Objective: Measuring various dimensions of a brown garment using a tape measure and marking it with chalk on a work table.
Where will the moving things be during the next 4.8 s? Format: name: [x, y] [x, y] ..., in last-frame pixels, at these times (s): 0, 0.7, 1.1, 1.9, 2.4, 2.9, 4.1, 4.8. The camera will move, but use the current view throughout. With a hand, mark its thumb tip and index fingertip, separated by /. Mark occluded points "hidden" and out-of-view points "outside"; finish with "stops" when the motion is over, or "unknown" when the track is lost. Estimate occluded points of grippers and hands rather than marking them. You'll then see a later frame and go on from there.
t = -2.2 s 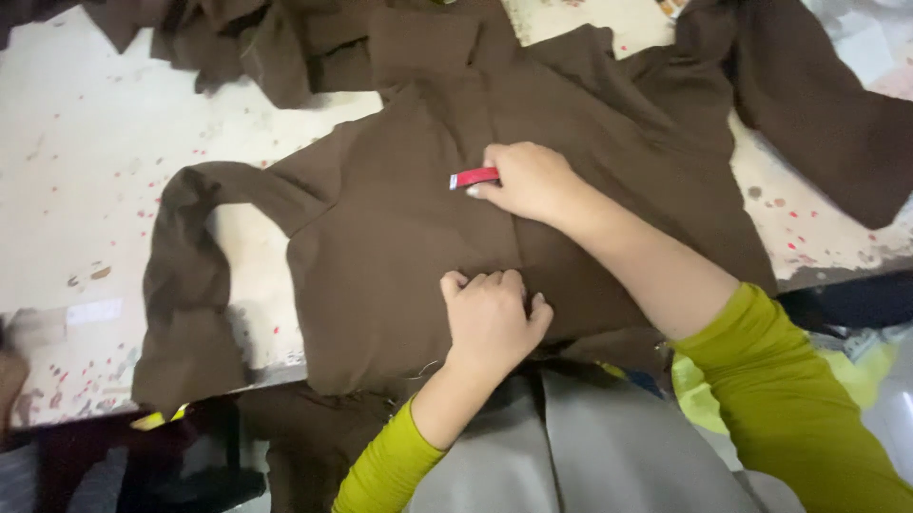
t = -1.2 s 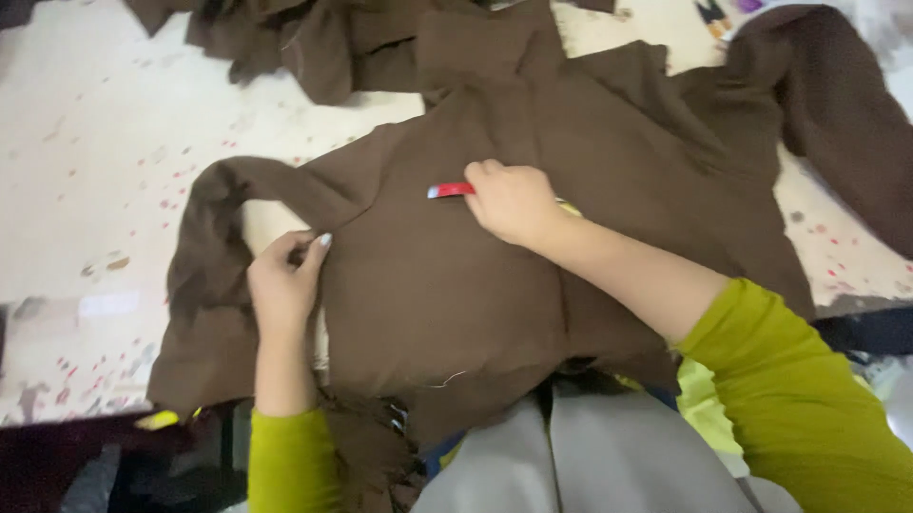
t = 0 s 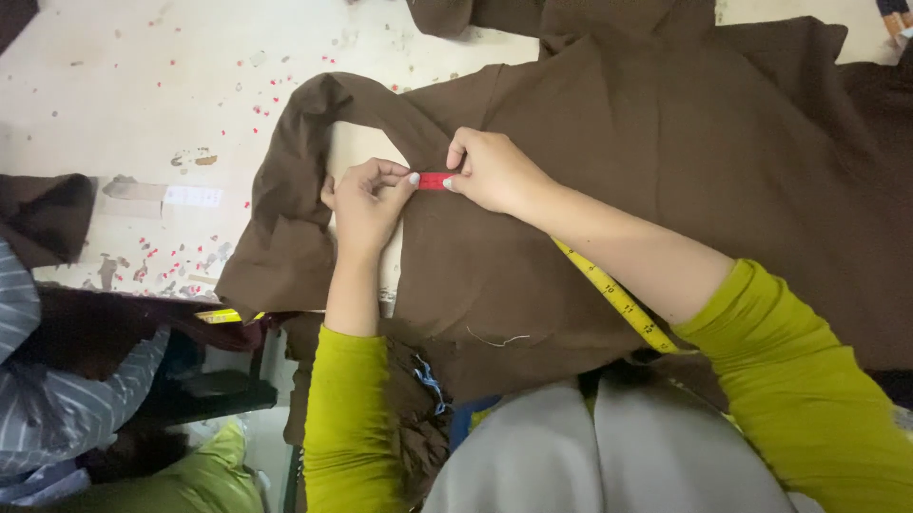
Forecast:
brown long-sleeved garment: [635, 228] [644, 218] [644, 218] [644, 218] [637, 211] [635, 208] [628, 216] [613, 219]
multicolored tape measure: [592, 274] [708, 196] [703, 199] [723, 199] [706, 144] [678, 147] [672, 143] [678, 129]
left hand: [416, 178]/[411, 173] [403, 172]/[401, 168] [406, 174]/[405, 170] [495, 183]/[494, 187] [567, 33]/outside [553, 44]/[566, 0] [617, 62]/outside [615, 63]/[626, 51]
right hand: [453, 186]/[456, 168] outside outside [800, 257]/[797, 177] outside [705, 39]/outside [681, 27]/outside [664, 32]/[669, 17]

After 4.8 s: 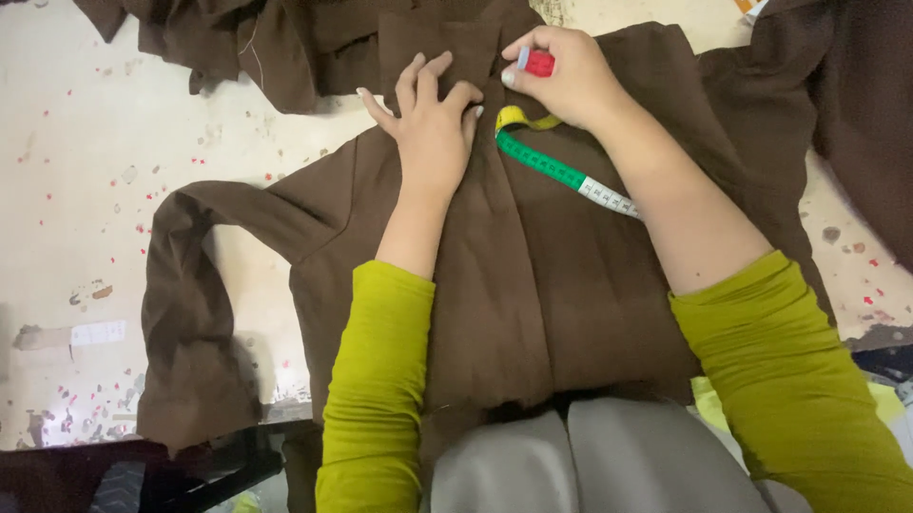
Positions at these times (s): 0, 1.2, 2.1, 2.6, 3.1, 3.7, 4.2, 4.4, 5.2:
brown long-sleeved garment: [528, 249] [534, 240] [534, 245] [544, 245] [542, 245] [541, 253] [540, 254] [548, 249] [537, 254]
multicolored tape measure: [549, 167] [538, 74] [538, 74] [681, 224] [568, 382] [566, 393] [564, 395] [588, 385] [839, 334]
left hand: [471, 114]/[474, 104] [494, 88]/[505, 77] [503, 112]/[509, 100] [521, 179]/[511, 116] [518, 185]/[509, 128] [514, 175]/[503, 117] [523, 228]/[520, 184] [535, 283]/[523, 182] [530, 292]/[515, 185]
right hand: [506, 78]/[507, 61] [528, 88]/[551, 91] [528, 90]/[546, 89] [563, 158]/[599, 156] [582, 369]/[533, 355] [575, 367]/[543, 362] [566, 388]/[544, 366] [590, 371]/[563, 352] [798, 206]/[825, 165]

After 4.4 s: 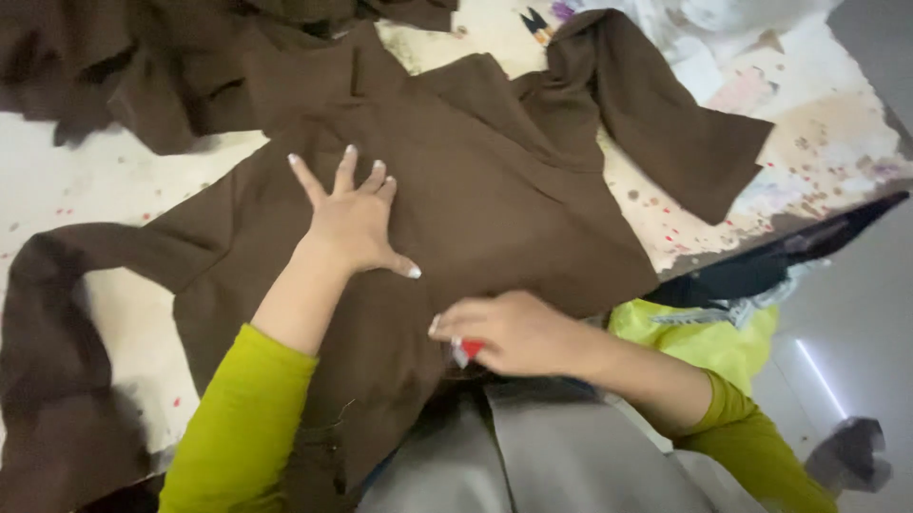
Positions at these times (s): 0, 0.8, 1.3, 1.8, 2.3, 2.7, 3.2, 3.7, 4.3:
multicolored tape measure: [469, 349] [654, 274] [690, 268] [551, 282] [546, 316] [539, 308] [545, 311] [394, 361] [410, 337]
left hand: [414, 272]/[390, 189] [413, 283]/[385, 194] [417, 286]/[385, 185] [419, 287]/[386, 184] [400, 280]/[357, 196] [178, 293]/[179, 298] [177, 309]/[167, 301] [183, 311]/[170, 299] [181, 313]/[175, 305]
right hand: [469, 337]/[445, 325] [603, 183]/[612, 150] [665, 172]/[669, 162] [543, 275]/[529, 285] [410, 248]/[415, 236] [415, 243]/[416, 236] [417, 247]/[422, 235] [188, 311]/[201, 311] [195, 277]/[219, 264]

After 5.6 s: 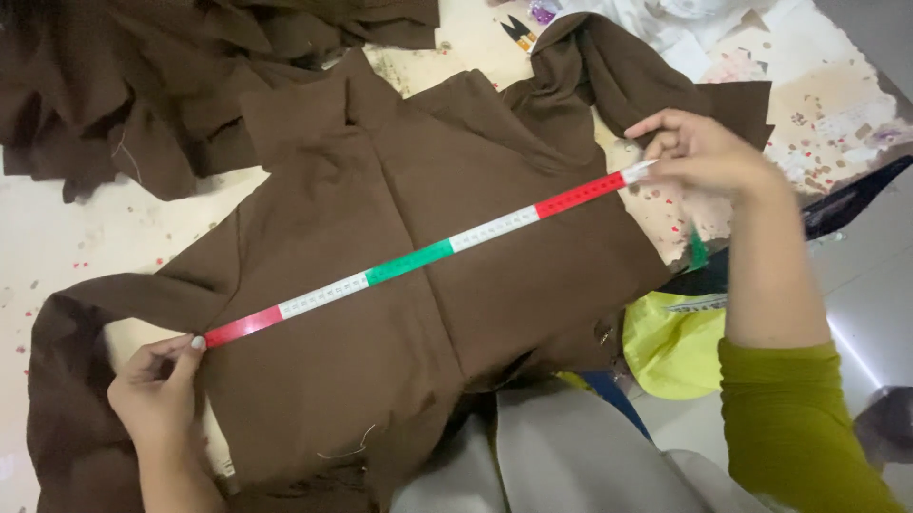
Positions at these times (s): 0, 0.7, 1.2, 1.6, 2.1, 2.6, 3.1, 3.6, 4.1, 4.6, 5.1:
brown long-sleeved garment: [424, 264] [424, 264] [424, 264] [424, 264] [424, 264] [418, 273] [388, 261] [430, 300] [430, 300] [430, 300] [420, 312]
multicolored tape measure: [451, 247] [453, 243] [443, 244] [403, 244] [600, 253] [585, 213] [582, 219] [622, 260] [657, 274] [598, 180] [537, 289]
left hand: [197, 340]/[191, 338] [199, 344]/[191, 341] [188, 344]/[184, 345] [432, 315]/[435, 320] [301, 363]/[270, 326] [250, 249]/[237, 248] [68, 300]/[81, 302] [199, 347]/[205, 315] [243, 359]/[248, 376] [218, 353]/[200, 376] [364, 384]/[388, 377]
right hand: [642, 179]/[625, 141] [635, 179]/[636, 154] [634, 189]/[630, 167] [460, 340]/[424, 276] [617, 152]/[597, 180] [471, 116]/[475, 91] [617, 33]/[584, 26] [635, 104]/[608, 110] [609, 179]/[610, 202] [561, 179]/[588, 185] [526, 307]/[501, 291]

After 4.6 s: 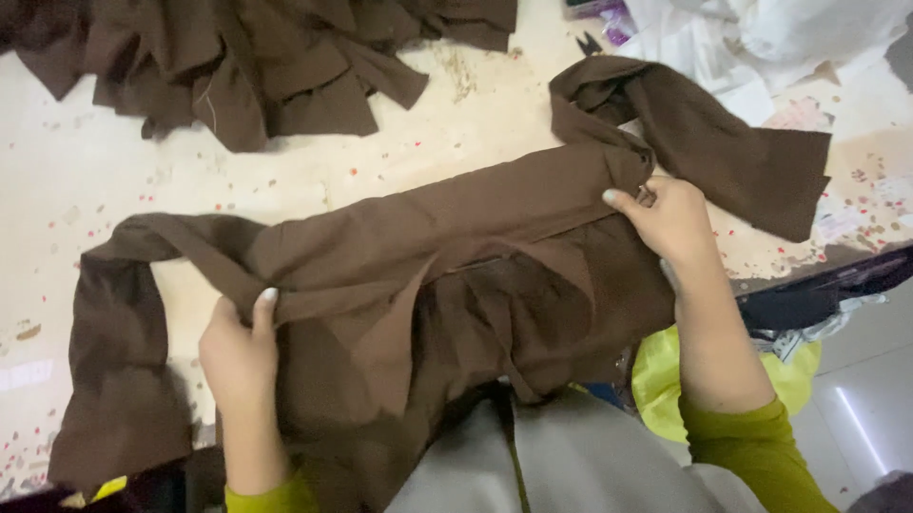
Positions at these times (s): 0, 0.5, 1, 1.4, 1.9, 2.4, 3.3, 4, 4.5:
brown long-sleeved garment: [464, 285] [455, 292] [464, 296] [472, 290] [480, 286] [482, 281] [460, 290] [463, 299] [461, 298]
multicolored tape measure: [649, 197] [574, 289] [707, 297] [663, 181] hidden hidden [547, 300] [671, 203] [687, 207]
left hand: [259, 296]/[239, 315] [397, 346]/[417, 346] [244, 303]/[239, 314] [284, 285]/[267, 296] [242, 307]/[246, 309] [281, 296]/[258, 286] [304, 291]/[273, 295] [276, 291]/[274, 302] [281, 298]/[285, 286]
right hand: [613, 190]/[638, 201] [560, 305]/[537, 286] [657, 183]/[651, 219] [625, 177]/[635, 178] [623, 182]/[640, 167] [613, 202]/[649, 168] [525, 315]/[514, 289] [631, 191]/[665, 216] [633, 198]/[669, 175]

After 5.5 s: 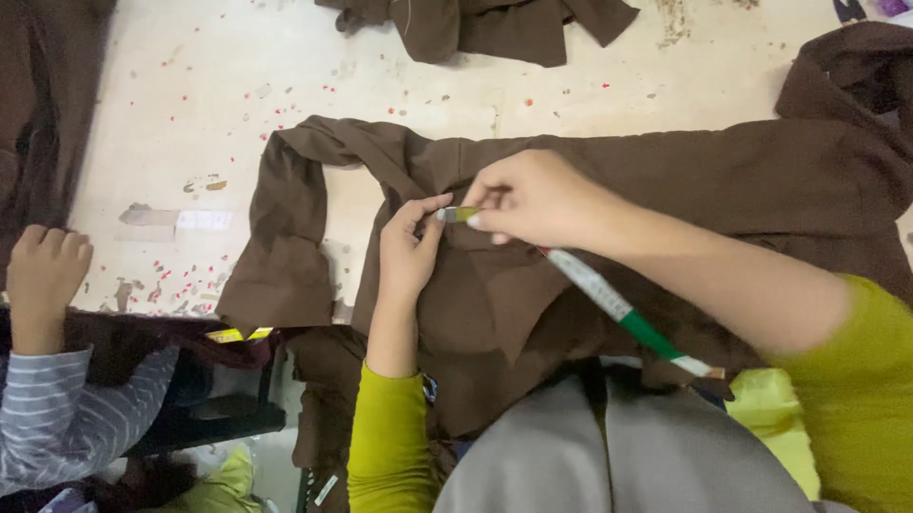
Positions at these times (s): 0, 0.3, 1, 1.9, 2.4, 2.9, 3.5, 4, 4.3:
multicolored tape measure: [621, 311] [612, 293] [624, 293] [685, 212] [704, 208] [701, 206] [694, 205] [696, 224] [685, 235]
left hand: [437, 214]/[446, 199] [438, 216]/[450, 202] [441, 221]/[450, 202] [448, 218]/[444, 204] [444, 218]/[441, 204] [443, 218]/[439, 204] [442, 220]/[439, 205] [458, 213]/[459, 209] [666, 279]/[671, 272]
right hand: [484, 221]/[478, 214] [478, 217]/[478, 207] [482, 225]/[480, 202] [780, 215]/[756, 152] [889, 208]/[906, 153] [891, 203]/[911, 168] [872, 203]/[905, 174] [894, 239]/[889, 216] [696, 264]/[670, 236]

